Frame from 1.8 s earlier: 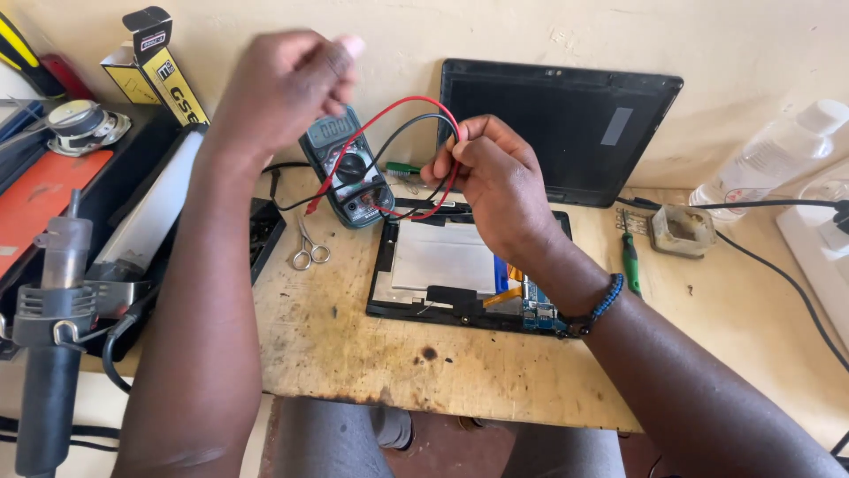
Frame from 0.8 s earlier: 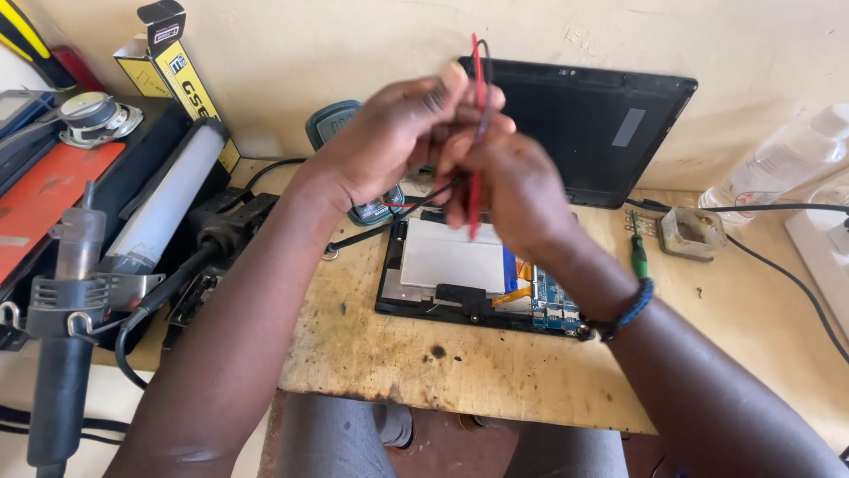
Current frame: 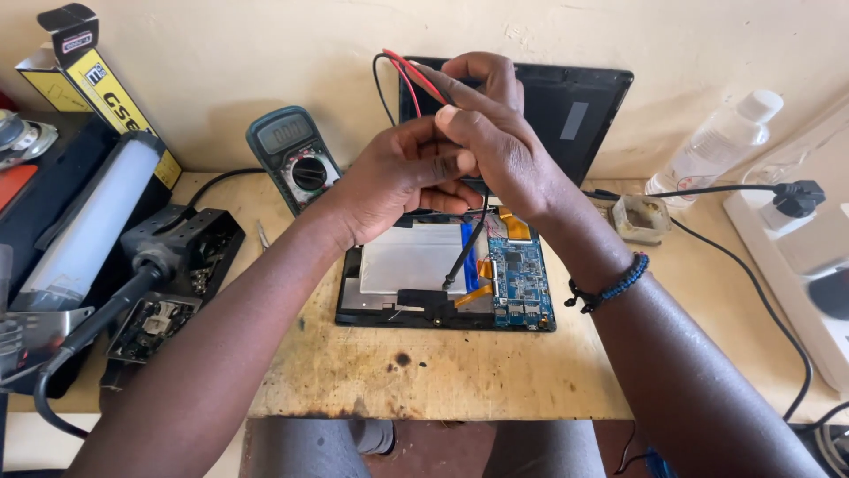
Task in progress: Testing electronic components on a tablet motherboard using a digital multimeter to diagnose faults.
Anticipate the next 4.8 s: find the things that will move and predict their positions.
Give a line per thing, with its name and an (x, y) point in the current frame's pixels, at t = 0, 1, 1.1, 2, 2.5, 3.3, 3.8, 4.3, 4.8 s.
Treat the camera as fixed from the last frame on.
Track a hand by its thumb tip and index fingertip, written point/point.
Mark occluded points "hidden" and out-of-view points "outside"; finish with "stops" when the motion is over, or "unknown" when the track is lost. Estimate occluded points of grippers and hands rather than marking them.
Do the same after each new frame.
red test probe with lead: (427, 88) (444, 138) (448, 139) (474, 211) (476, 214) (477, 216) stops
black test probe with lead: (463, 255) (483, 230) (485, 233) (511, 201) (511, 199) (511, 201) stops
left hand: (471, 163)/(482, 140) (473, 157)/(477, 148) (477, 159)/(481, 148) (491, 244)/(495, 232) (491, 248)/(497, 237) (488, 249)/(497, 242) (490, 252)/(501, 241) stops
right hand: (449, 114)/(413, 71) (483, 211)/(473, 196) (481, 220)/(479, 215) (500, 223)/(493, 204) (498, 229)/(492, 213) (497, 241)/(491, 220) stops

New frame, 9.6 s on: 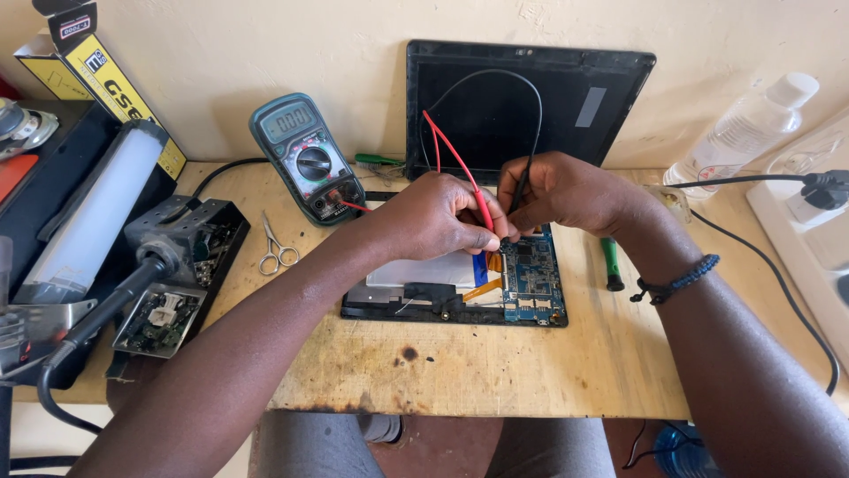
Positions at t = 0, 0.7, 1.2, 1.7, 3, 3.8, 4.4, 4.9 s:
red test probe with lead: (484, 212) (483, 210) (483, 212) (484, 212) (479, 172) (481, 181) (470, 172) (472, 173)
black test probe with lead: (520, 194) (540, 168) (548, 162) (540, 163) (540, 162) (539, 155) (508, 182) (497, 204)
left hand: (498, 244)/(509, 232) (495, 244)/(504, 233) (498, 245)/(505, 234) (497, 244)/(507, 232) (497, 199)/(500, 197) (489, 213)/(500, 209) (499, 181)/(497, 178) (495, 180)/(497, 190)
right hand: (507, 236)/(499, 214) (520, 200)/(510, 167) (535, 189)/(523, 164) (531, 190)/(520, 165) (533, 188)/(519, 168) (523, 185)/(518, 168) (505, 214)/(501, 208) (503, 134)/(503, 121)

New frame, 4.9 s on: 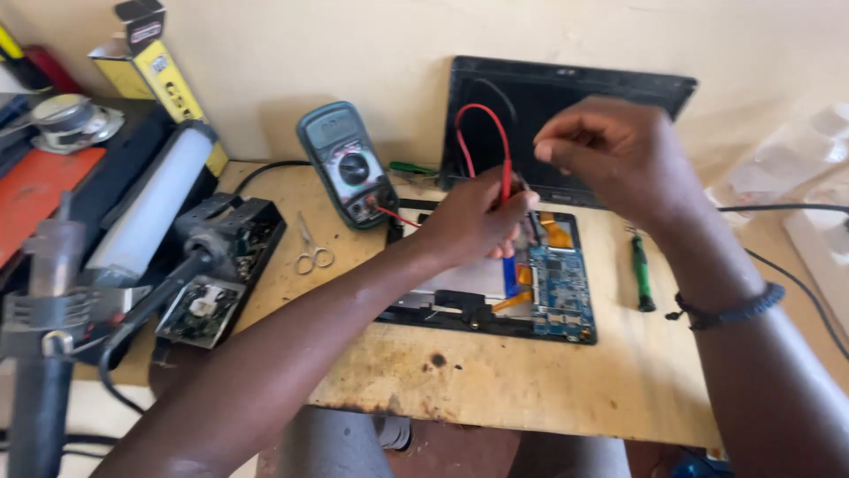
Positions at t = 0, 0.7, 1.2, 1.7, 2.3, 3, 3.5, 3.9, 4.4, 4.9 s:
red test probe with lead: (505, 189) (497, 164) (499, 164) (497, 166) (500, 165) (498, 173) (499, 170) (493, 161) (496, 205) (495, 189)
black test probe with lead: (528, 219) hidden hidden (511, 183) (512, 186) (513, 189) (511, 183) (520, 204) (534, 236) (531, 228)
left hand: (528, 196)/(529, 206) (489, 224)/(493, 243) (402, 272)/(405, 287) (403, 296)/(405, 312) (405, 300)/(408, 315) (406, 302)/(408, 317) (488, 227)/(491, 246) (492, 223)/(495, 243) (525, 209)/(502, 238) (525, 207)/(519, 219)
right hand: (539, 153)/(540, 140) (364, 177)/(352, 162) (362, 177)/(354, 163) (349, 174)/(346, 168) (349, 148)/(344, 165) (360, 166)/(365, 172) (361, 166)/(354, 174) (368, 160)/(368, 170) (404, 136)/(407, 155) (539, 201)/(531, 196)

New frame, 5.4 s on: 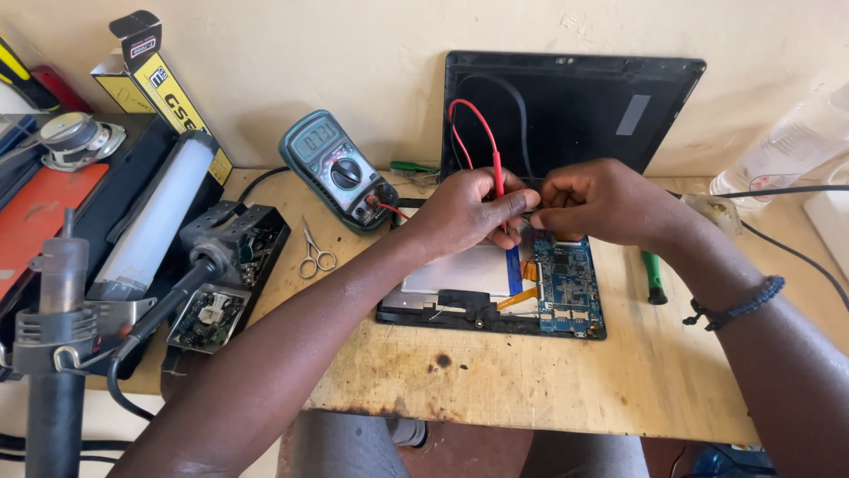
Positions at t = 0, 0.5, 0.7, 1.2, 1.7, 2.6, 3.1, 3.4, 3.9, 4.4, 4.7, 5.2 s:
black test probe with lead: (535, 212) (570, 164) (566, 167) (560, 167) (558, 168) (567, 165) (577, 192) (570, 208) (569, 208) (579, 197) (606, 167) (606, 174)
left hand: (534, 194)/(529, 204) (528, 171)/(532, 175) (529, 173)/(533, 182) (530, 177)/(534, 180) (528, 179)/(534, 178) (534, 185)/(540, 181) (520, 217)/(527, 210) (520, 217)/(528, 210) (521, 216)/(528, 210) (521, 215)/(530, 208) (523, 217)/(531, 207) (517, 219)/(529, 204)
right hand: (539, 223)/(541, 219) (559, 175)/(552, 167) (553, 180)/(550, 169) (547, 181)/(544, 170) (545, 182)/(542, 168) (547, 182)/(547, 169) (552, 218)/(539, 213) (540, 237)/(530, 222) (536, 238)/(531, 219) (534, 221)/(533, 213) (563, 171)/(557, 175) (567, 202)/(565, 186)

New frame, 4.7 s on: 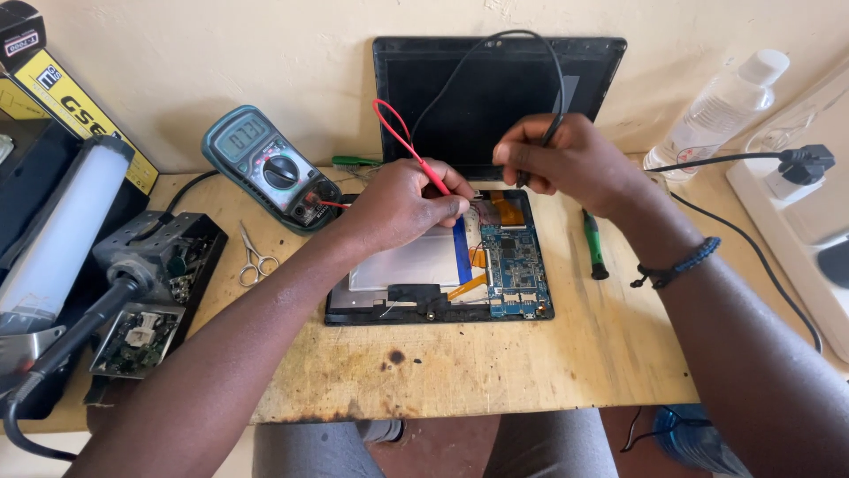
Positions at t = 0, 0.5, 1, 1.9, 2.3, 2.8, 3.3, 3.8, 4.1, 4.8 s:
red test probe with lead: (439, 183) (437, 181) (444, 194) (463, 230) (466, 254) (466, 262) stops
black test probe with lead: (540, 150) (542, 157) (532, 161) (528, 161) (526, 164) (526, 167) (526, 170) (519, 184) (517, 197) (512, 214)
left hand: (465, 206)/(473, 196) (460, 209)/(471, 192) (478, 225)/(477, 202) (484, 262)/(497, 239) (477, 294)/(494, 271) (478, 300)/(495, 280) stops
right hand: (500, 157)/(495, 161) (507, 188)/(505, 172) (507, 198)/(504, 179) (509, 181)/(509, 173) (506, 182)/(504, 179) (506, 190)/(506, 181) (507, 198)/(506, 185) (505, 212)/(502, 198) (506, 229)/(496, 216) (506, 254)/(493, 230)

